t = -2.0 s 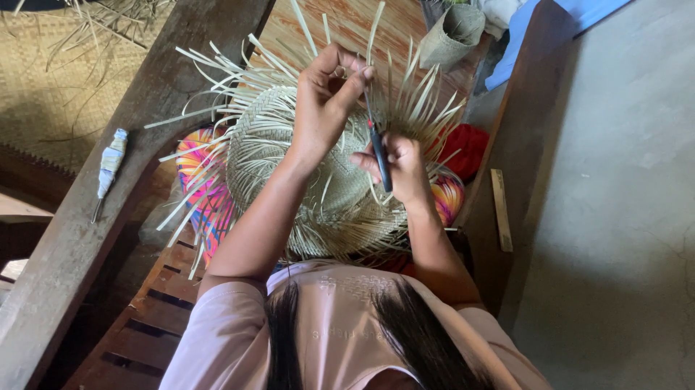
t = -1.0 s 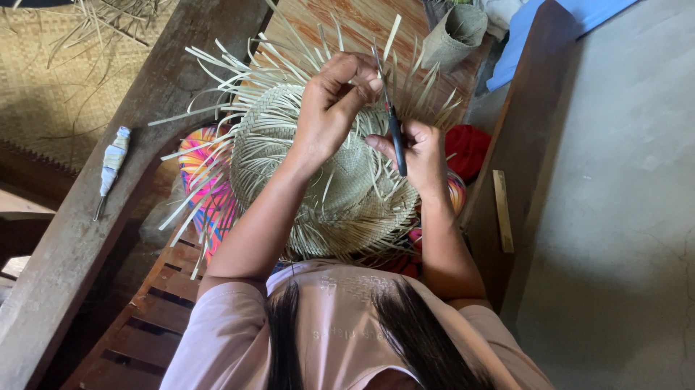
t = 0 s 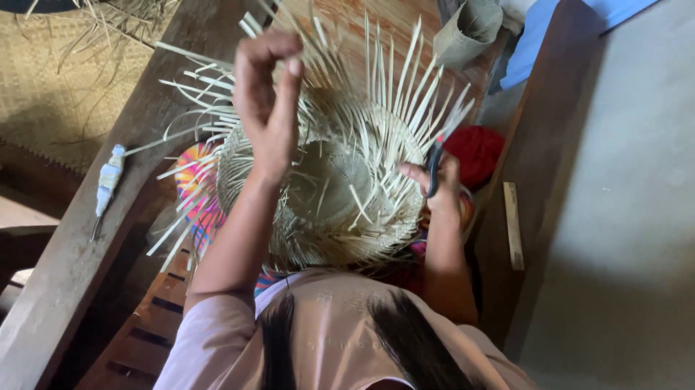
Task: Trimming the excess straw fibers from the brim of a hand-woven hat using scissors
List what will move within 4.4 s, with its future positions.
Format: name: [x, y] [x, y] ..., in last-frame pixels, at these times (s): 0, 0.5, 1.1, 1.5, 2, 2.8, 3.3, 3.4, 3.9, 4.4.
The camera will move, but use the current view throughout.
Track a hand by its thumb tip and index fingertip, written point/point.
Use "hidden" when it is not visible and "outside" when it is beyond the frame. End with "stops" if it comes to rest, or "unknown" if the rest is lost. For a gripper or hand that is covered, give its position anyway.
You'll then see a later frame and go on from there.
woven straw hat: [321, 179] [343, 169] [341, 163] [345, 166] [353, 168] [352, 169] [357, 176] [357, 174] [356, 173] [350, 172]
black-handled scissors: [440, 142] [450, 153] [458, 158] [455, 156] [460, 157] [457, 160] [469, 163] [483, 155] [428, 115] [417, 109]
left hand: [294, 63]/[293, 52] [395, 72]/[399, 25] [380, 72]/[378, 72] [390, 68]/[375, 66] [393, 90]/[369, 55] [395, 88]/[400, 73] [402, 86]/[390, 94] [399, 85]/[390, 90] [406, 84]/[411, 87] [406, 89]/[410, 92]
right hand: [401, 167]/[422, 177] [418, 173]/[448, 178] [423, 179]/[462, 186] [422, 178]/[459, 184] [425, 178]/[459, 186] [423, 182]/[454, 190] [432, 185]/[453, 187] [446, 172]/[472, 161] [402, 146]/[420, 147] [393, 140]/[409, 141]

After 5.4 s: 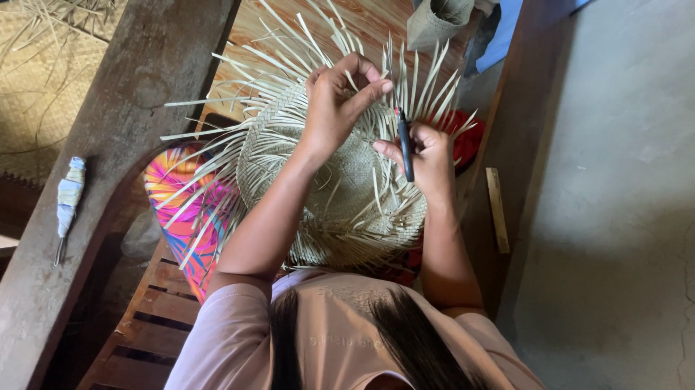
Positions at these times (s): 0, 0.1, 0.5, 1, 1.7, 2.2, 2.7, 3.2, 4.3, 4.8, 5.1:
black-handled scissors: [399, 113] [399, 112] [402, 117] [405, 117] [405, 117] [431, 115] [420, 119] [414, 104] [466, 105] [458, 127] [463, 135]
left hand: [392, 85]/[380, 88] [394, 89]/[383, 89] [394, 100]/[381, 101] [398, 112]/[390, 112] [396, 107]/[395, 111] [396, 90]/[395, 94] [393, 74]/[397, 75] [402, 83]/[404, 86] [404, 89]/[405, 94] [353, 64]/[359, 57] [357, 93]/[365, 80]
right hand: [377, 146]/[398, 154] [378, 145]/[399, 153] [380, 150]/[400, 149] [382, 147]/[402, 150] [383, 147]/[403, 155] [402, 141]/[412, 146] [395, 149]/[410, 152] [388, 135]/[410, 149] [421, 123]/[431, 130] [417, 145]/[441, 155] [420, 149]/[445, 164]

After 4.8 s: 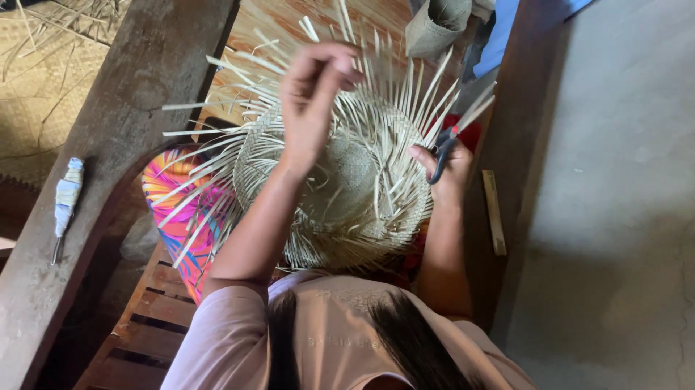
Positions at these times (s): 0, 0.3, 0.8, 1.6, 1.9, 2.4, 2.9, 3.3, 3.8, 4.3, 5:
black-handled scissors: [454, 130] [459, 137] [463, 143] [462, 144] [461, 144] [466, 140] [452, 139] [457, 138] [420, 144] [418, 136] [417, 129]
left hand: [346, 65]/[352, 58] [353, 95]/[361, 82] [387, 80]/[381, 65] [381, 88]/[379, 86] [377, 92]/[374, 95] [389, 62]/[385, 76] [400, 80]/[400, 83] [407, 83]/[411, 82] [413, 84]/[408, 90] [407, 108]/[405, 99] [401, 97]/[400, 88]
right hand: [413, 147]/[437, 157] [416, 151]/[441, 166] [420, 156]/[445, 174] [417, 157]/[439, 170] [418, 155]/[437, 160] [422, 155]/[443, 160] [413, 157]/[420, 161] [417, 157]/[434, 160] [393, 174]/[411, 167] [393, 161]/[410, 153] [391, 155]/[410, 154]

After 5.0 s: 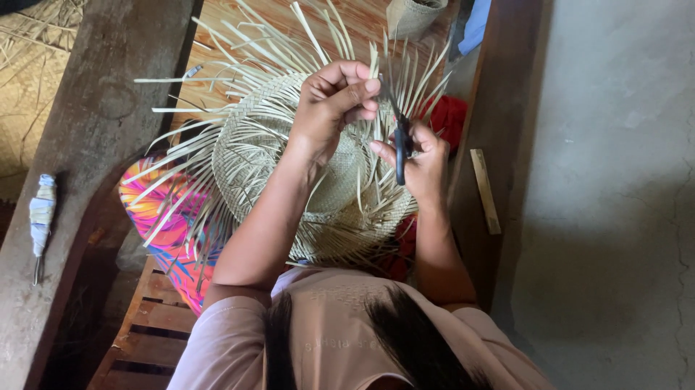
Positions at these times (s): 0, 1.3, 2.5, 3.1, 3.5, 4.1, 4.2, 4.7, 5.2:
black-handled scissors: [397, 117] [395, 110] [450, 115] [422, 127] [427, 129] [431, 131] [432, 131] [436, 141] [437, 137]
left hand: [375, 85]/[373, 76] [380, 92]/[377, 82] [363, 75]/[367, 59] outside [327, 28]/[327, 2] outside [311, 47]/[330, 34] [339, 38]/[333, 16] [343, 40]/[348, 58]
right hand: [373, 146]/[393, 143] [371, 140]/[389, 143] [413, 137]/[435, 125] [387, 150]/[401, 150] [390, 150]/[407, 146] [395, 151]/[411, 145] [396, 150]/[411, 145] [400, 159]/[414, 161] [409, 151]/[425, 142]

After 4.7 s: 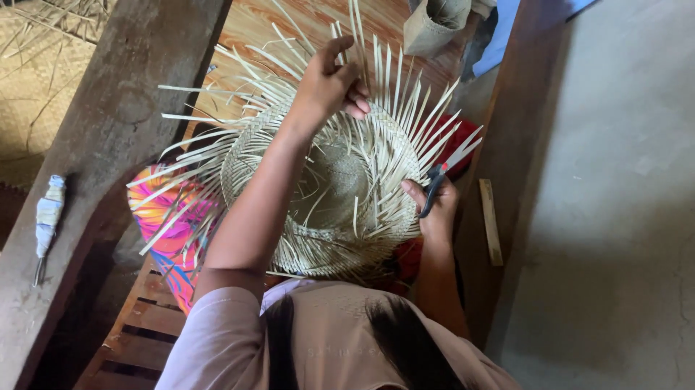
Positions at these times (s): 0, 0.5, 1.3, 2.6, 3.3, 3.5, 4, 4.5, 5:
black-handled scissors: [443, 168] [444, 165] [392, 106] [391, 98] [399, 101] [388, 100] [383, 96] [427, 95] [417, 117]
left hand: [357, 64]/[352, 41] [360, 67]/[364, 85] [367, 74]/[371, 92] [364, 69]/[365, 68] [357, 69]/[360, 70] [361, 71]/[365, 73] [362, 72]/[361, 74] [362, 81]/[365, 83] [326, 91]/[338, 64]
right hand: [405, 183]/[419, 186] [415, 176]/[432, 168] [371, 135]/[394, 140] [370, 128]/[388, 129] [375, 136]/[390, 130] [366, 133]/[392, 139] [362, 128]/[375, 127] [392, 114]/[409, 113] [387, 136]/[405, 131]

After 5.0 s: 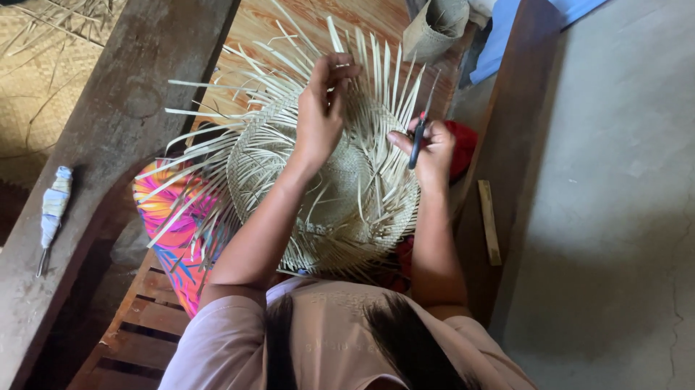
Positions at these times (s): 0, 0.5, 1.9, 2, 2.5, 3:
black-handled scissors: [422, 117] [423, 122] [394, 113] [389, 109] [383, 109] [385, 116]
left hand: [336, 89]/[349, 62] [362, 70]/[347, 79] [364, 78]/[366, 85] [363, 80]/[361, 86] [354, 81]/[352, 82] [352, 76]/[350, 73]
right hand: [393, 135]/[411, 130] [391, 139]/[410, 136] [375, 138]/[394, 135] [372, 134]/[394, 138] [367, 135]/[395, 141] [371, 142]/[390, 142]

